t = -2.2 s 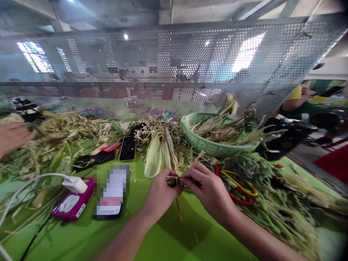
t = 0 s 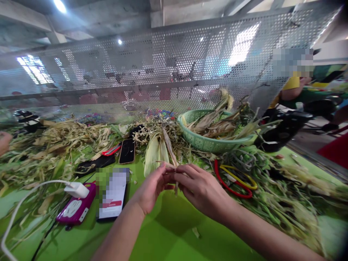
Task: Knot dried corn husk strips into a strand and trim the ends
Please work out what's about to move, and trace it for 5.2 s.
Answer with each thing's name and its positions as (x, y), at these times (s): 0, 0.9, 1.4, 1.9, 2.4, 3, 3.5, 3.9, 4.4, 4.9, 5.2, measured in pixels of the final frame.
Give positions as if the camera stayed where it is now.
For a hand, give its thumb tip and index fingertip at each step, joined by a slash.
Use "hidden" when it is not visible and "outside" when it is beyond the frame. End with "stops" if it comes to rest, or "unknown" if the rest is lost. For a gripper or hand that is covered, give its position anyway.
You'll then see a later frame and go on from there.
bunch of thin corn husk strips: (175, 175) (170, 173) (167, 170) (171, 167) (173, 174) (170, 174) (177, 178) (175, 178) (176, 175) (181, 179) (185, 179)
left hand: (164, 162)/(178, 171) (169, 167)/(170, 166) (171, 168)/(170, 163) (170, 167)/(170, 164) (173, 171)/(177, 176) (172, 169)/(174, 173) (176, 172)/(177, 180) (167, 168)/(175, 172) (177, 177)/(178, 171) (179, 177)/(176, 178) (184, 185)/(181, 182)
right hand: (183, 183)/(171, 179) (177, 189)/(169, 189) (175, 192)/(171, 197) (183, 180)/(176, 169) (182, 175)/(180, 177) (182, 177)/(182, 180) (190, 165)/(195, 172) (196, 158)/(201, 162) (191, 165)/(189, 163) (184, 174)/(189, 180) (183, 174)/(190, 180)

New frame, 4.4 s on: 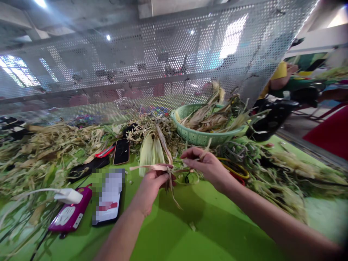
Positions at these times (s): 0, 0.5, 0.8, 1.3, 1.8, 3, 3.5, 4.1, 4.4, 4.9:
bunch of thin corn husk strips: (171, 171) (175, 175) (179, 174) (181, 175) (181, 174) (182, 169) (180, 172) (184, 171) (185, 166) (184, 168)
small black tie: hidden hidden hidden hidden hidden hidden hidden (167, 178) (172, 172) (173, 176)
left hand: (171, 173)/(172, 167) (173, 173)/(171, 174) (178, 181)/(176, 178) (174, 178)/(173, 176) (173, 181)/(172, 179) (170, 177)/(174, 181) (170, 179)/(172, 187) (168, 178)/(168, 187) (170, 175)/(173, 172) (170, 177)/(174, 184)
right hand: (184, 160)/(182, 158) (177, 170)/(183, 176) (178, 170)/(184, 176) (176, 176)/(178, 179) (175, 176)/(175, 178) (178, 170)/(180, 175) (175, 175)/(178, 182) (178, 172)/(183, 178) (180, 168)/(184, 172) (177, 170)/(180, 175)

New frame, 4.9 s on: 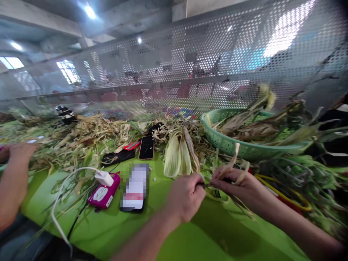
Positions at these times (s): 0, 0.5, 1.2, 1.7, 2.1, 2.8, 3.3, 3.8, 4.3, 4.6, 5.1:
bunch of thin corn husk strips: (220, 178) (225, 176) (235, 158) (224, 177) (213, 173) (192, 155) (199, 158) (212, 165) (201, 161) (198, 158) (206, 165)
small black tie: (202, 184) (197, 184) (202, 194) (207, 202) stops
left hand: (201, 184)/(206, 194) (197, 184)/(203, 192) (199, 181)/(204, 190) (207, 179)/(209, 172) (205, 179)/(208, 191) (187, 164)/(189, 174) (192, 165)/(198, 176) (203, 172)/(205, 181) (194, 170)/(195, 175) (192, 168)/(193, 173) (202, 174)/(205, 178)
right hand: (212, 179)/(212, 185) (223, 174)/(226, 179) (255, 155)/(256, 160) (227, 173)/(232, 180) (228, 165)/(223, 171) (230, 181)/(220, 178) (225, 172)/(216, 170) (228, 170)/(219, 168) (244, 158)/(231, 159) (248, 156)/(234, 157) (225, 169)/(213, 165)

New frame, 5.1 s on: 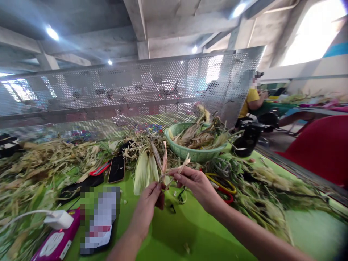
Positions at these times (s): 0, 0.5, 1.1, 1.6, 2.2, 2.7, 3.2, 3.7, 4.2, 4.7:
bunch of thin corn husk strips: (164, 175) (171, 177) (170, 175) (175, 177) (164, 175) (155, 169) (146, 168) (145, 166) (168, 178) (138, 166)
black cord: (182, 194) (182, 194) (182, 194) (182, 194) (182, 194) (182, 194) (182, 194) (178, 195) (174, 196) (174, 196)
left hand: (162, 184)/(167, 187) (167, 188)/(172, 192) (164, 185)/(167, 189) (173, 192)/(177, 188) (165, 186)/(169, 194) (156, 181)/(159, 186) (152, 179)/(152, 187) (148, 177)/(154, 182) (168, 188)/(172, 195) (142, 175)/(144, 181)
right hand: (174, 175)/(169, 173) (177, 173)/(174, 174) (172, 182)/(168, 179) (171, 184)/(168, 189) (182, 167)/(170, 174) (183, 169)/(178, 166) (219, 170)/(214, 169) (179, 193)/(178, 196) (179, 182)/(181, 186) (162, 169)/(165, 171)

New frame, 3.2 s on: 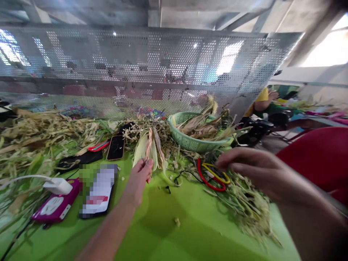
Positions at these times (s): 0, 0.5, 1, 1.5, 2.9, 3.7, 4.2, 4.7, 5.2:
bunch of thin corn husk strips: (148, 150) (147, 148) (169, 162) (140, 147) (156, 148) (155, 158) stops
tan dried corn husk: (159, 149) (159, 149) (159, 149) (158, 145) (156, 147) (156, 143) (159, 141) (159, 142) (161, 143)
black cord: (180, 175) (178, 178) stops
left hand: (153, 160)/(152, 168) (150, 159)/(155, 164) (168, 171)/(171, 177) (142, 156)/(144, 162) (164, 155)/(163, 156) (161, 159)/(159, 165) stops
right hand: (226, 160)/(219, 159) (177, 176)/(176, 179) (180, 167)/(182, 171) (162, 153)/(165, 156) (164, 159)/(168, 161) (166, 163)/(168, 166) (166, 163)/(167, 166) stops

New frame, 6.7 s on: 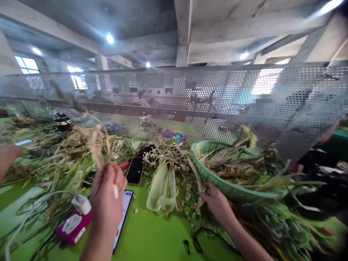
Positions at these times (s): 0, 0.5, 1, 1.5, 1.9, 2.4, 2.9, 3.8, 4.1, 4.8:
bunch of thin corn husk strips: (98, 156) (181, 183) (188, 193) (190, 193) (192, 196) (192, 191) (177, 192) (194, 190) (187, 190) (194, 208)
left hand: (114, 165)/(117, 175) (185, 199)/(186, 198) (186, 204)/(195, 215) (188, 205)/(195, 218) (192, 208)/(192, 218) (186, 203)/(188, 214) (182, 204)/(179, 217) (194, 212)/(195, 204) (192, 209)/(196, 205) (196, 218)/(201, 227)
right hand: (200, 190)/(200, 187) (194, 191)/(186, 189) (195, 189)/(194, 196) (189, 195)/(195, 207) (190, 196)/(185, 195) (193, 191)/(184, 187) (192, 199)/(181, 193) (195, 191)/(187, 194) (189, 195)/(181, 195) (206, 184)/(195, 170)

